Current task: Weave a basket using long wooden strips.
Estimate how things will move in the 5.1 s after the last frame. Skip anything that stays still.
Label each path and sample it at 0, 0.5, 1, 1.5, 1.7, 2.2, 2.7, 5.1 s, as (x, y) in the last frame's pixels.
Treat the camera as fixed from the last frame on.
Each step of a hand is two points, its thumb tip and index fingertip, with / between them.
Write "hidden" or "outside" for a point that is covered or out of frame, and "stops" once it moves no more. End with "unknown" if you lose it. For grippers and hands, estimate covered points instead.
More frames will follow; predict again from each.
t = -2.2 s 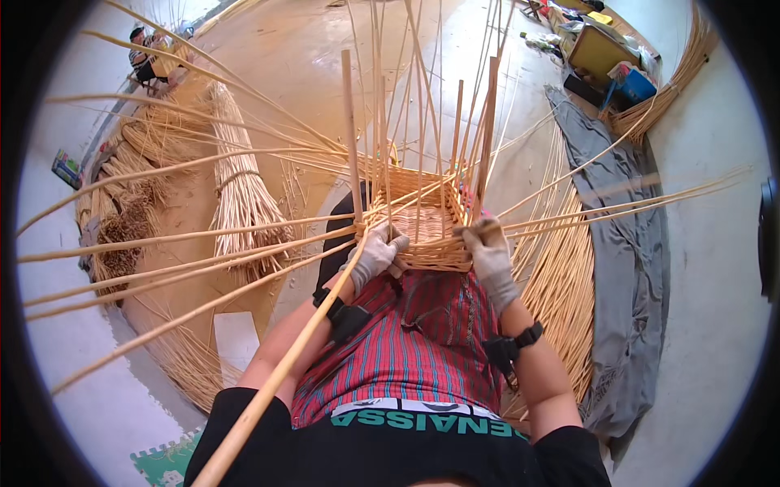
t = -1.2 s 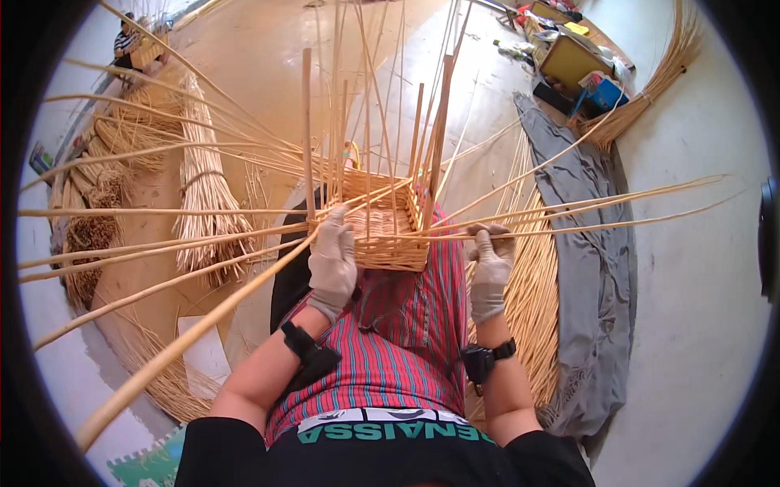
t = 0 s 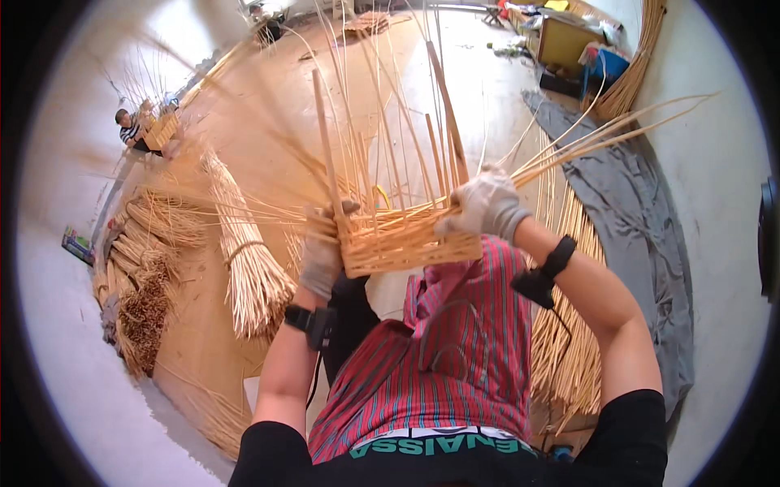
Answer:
partly woven wicker basket with long strips: (405, 237) (448, 229) (448, 231) (407, 189) (397, 180) (401, 190) (423, 264) (419, 267)
left hand: (327, 214)/(348, 210) (385, 199)/(400, 202) (386, 202)/(393, 203) (343, 160)/(355, 164) (333, 169)/(352, 174) (334, 178)/(351, 183) (336, 240)/(357, 248) (298, 360)/(227, 300)
right hand: (440, 231)/(463, 209) (479, 230)/(498, 213) (479, 226)/(497, 210) (411, 258)/(415, 251) (413, 261)/(409, 253) (387, 271)/(386, 262) (474, 400)/(475, 379) (667, 466)/(657, 415)

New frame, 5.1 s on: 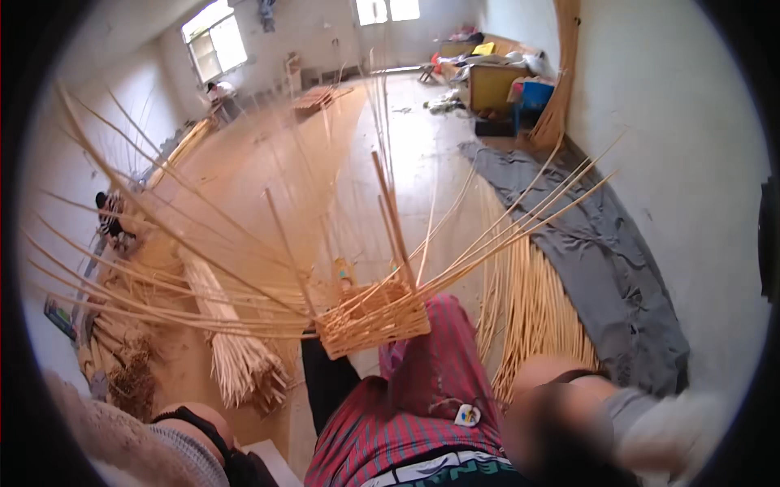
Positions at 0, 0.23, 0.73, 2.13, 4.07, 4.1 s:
left hand: (265, 355)/(225, 317) (217, 377)/(163, 334) (206, 423)/(124, 378) (353, 375)/(348, 367) (352, 355)/(330, 333) (352, 357)/(329, 334)
right hand: (537, 402)/(465, 348) (491, 368)/(452, 292) (495, 368)/(486, 292) (385, 282)/(378, 300) (411, 273)/(406, 291) (413, 274)/(407, 292)

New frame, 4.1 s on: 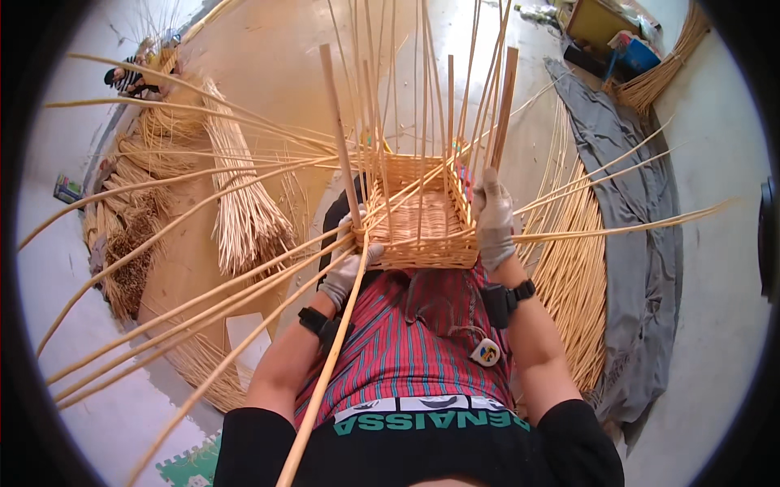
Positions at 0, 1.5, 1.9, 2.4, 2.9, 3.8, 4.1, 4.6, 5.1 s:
small white tape measure: (486, 353) (474, 321) (464, 315) (477, 235) (522, 151) (565, 73) (558, 67) (519, 168) (563, 110)
left hand: (383, 248)/(363, 214) (416, 325)/(423, 318) (351, 295)/(352, 293) (369, 232)/(368, 217) (348, 214)/(368, 195) (348, 228)/(362, 211) (342, 228)/(360, 212) (353, 225)/(363, 217) (341, 219)/(361, 206)
right hand: (493, 174)/(476, 192) (457, 326)/(467, 311) (458, 310)/(463, 307) (491, 208)/(479, 206) (524, 121)/(516, 138) (550, 60)/(560, 66) (549, 59)/(551, 59) (500, 126)/(493, 142) (544, 92)/(545, 102)

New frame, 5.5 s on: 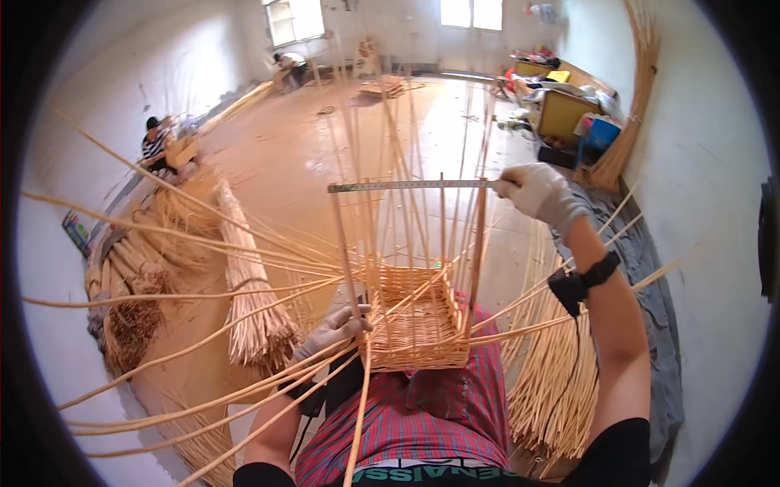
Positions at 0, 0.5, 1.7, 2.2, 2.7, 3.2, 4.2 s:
small white tape measure: (507, 189) (504, 189) (467, 409) stops
left hand: (358, 323)/(368, 313) (361, 323)/(368, 313) (455, 363)/(455, 316) (454, 363)/(454, 315) (453, 363)/(456, 309) (395, 327)/(400, 329) (411, 366)/(413, 356)
right hand: (493, 183)/(502, 184) (500, 187)/(476, 174) (531, 280)/(528, 261) (520, 324)/(521, 319) (525, 344)/(537, 341) (456, 319)/(466, 308) (456, 317)/(469, 304)

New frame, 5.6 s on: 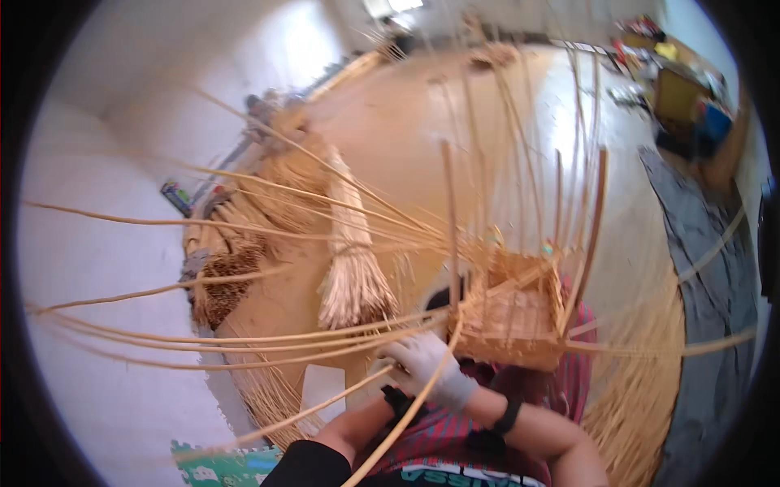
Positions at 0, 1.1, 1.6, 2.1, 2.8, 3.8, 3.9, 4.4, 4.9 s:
left hand: (448, 344)/(440, 328) (448, 356)/(452, 326) (409, 353)/(423, 350) (480, 347)/(463, 306) (480, 331)/(459, 308) (514, 324)/(513, 335) (517, 328)/(514, 338) (532, 321)/(529, 315) (536, 326)/(538, 323)
right hand: (389, 372)/(383, 352) (375, 470)/(386, 443) (568, 331)/(553, 340) (560, 334)/(561, 326) (468, 246)/(474, 195) (532, 259)/(550, 220) (580, 300)/(590, 275) (533, 273)/(531, 258) (593, 277)/(610, 274)

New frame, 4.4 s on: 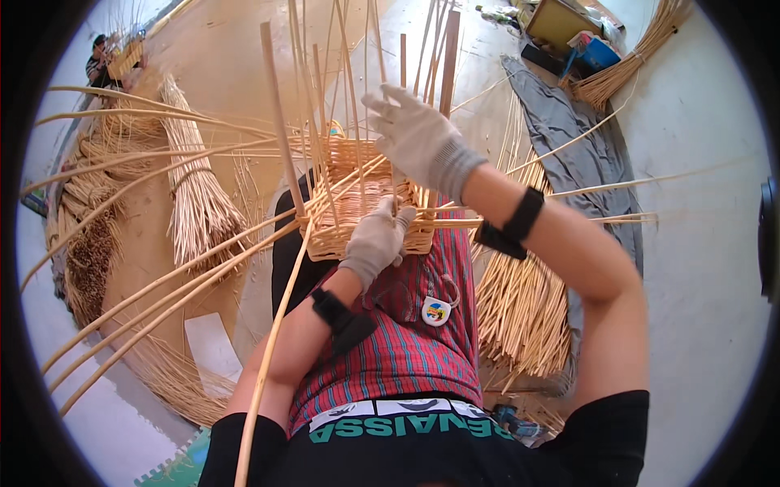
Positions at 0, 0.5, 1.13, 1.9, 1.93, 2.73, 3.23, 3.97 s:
left hand: (396, 205)/(390, 200) (401, 211)/(402, 208) (392, 204)/(394, 187) (312, 261)/(296, 226) (311, 261)/(296, 227) (318, 266)/(301, 236) (363, 240)/(355, 228) (362, 223)/(355, 228)
right hand: (391, 148)/(386, 131) (462, 151)/(482, 148) (451, 239)/(443, 231) (323, 166)/(368, 172) (323, 167)/(368, 169) (398, 178)/(363, 169) (438, 224)/(427, 225) (464, 209)/(451, 209)

